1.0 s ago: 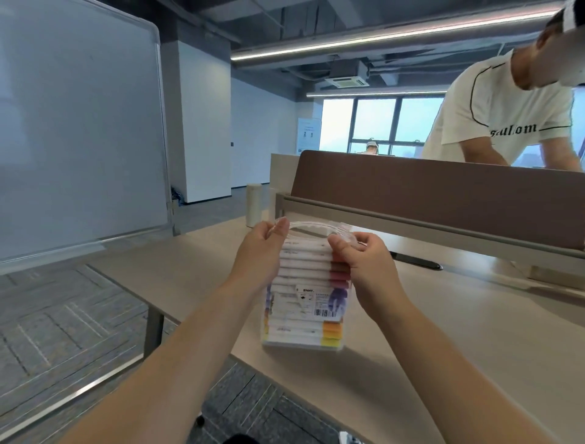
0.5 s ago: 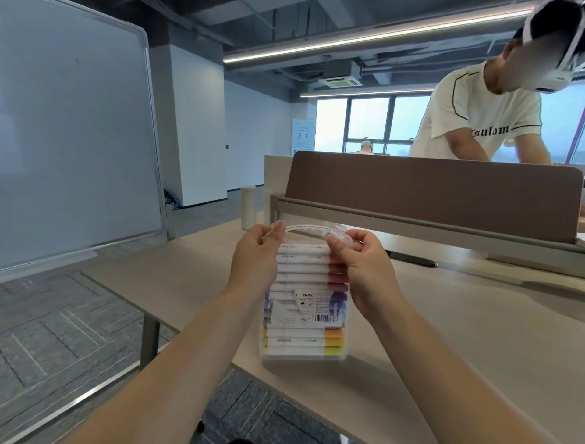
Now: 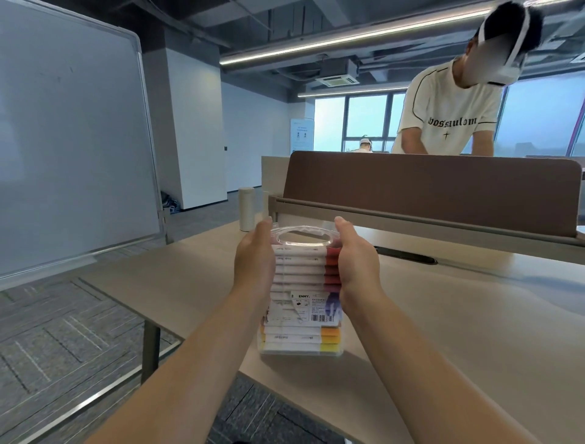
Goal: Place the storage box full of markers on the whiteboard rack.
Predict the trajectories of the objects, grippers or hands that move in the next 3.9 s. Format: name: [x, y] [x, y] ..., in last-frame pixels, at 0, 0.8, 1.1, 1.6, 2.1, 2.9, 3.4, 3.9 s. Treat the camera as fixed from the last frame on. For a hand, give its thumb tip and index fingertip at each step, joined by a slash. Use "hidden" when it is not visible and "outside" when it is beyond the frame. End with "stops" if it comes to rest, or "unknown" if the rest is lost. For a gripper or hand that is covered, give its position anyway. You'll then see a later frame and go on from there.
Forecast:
clear plastic marker box: [303, 293] [303, 309] [255, 278] [103, 241] [26, 237] [5, 247] [10, 255] [11, 256]
left hand: [267, 217]/[281, 238] [270, 246]/[276, 258] [205, 232]/[217, 275] outside/[31, 252] outside outside outside outside
right hand: [337, 218]/[323, 244] [344, 226]/[332, 253] [336, 195]/[309, 228] [202, 181]/[174, 205] [120, 224]/[107, 229] [49, 252]/[63, 241] [57, 257]/[71, 250] [52, 258]/[71, 251]

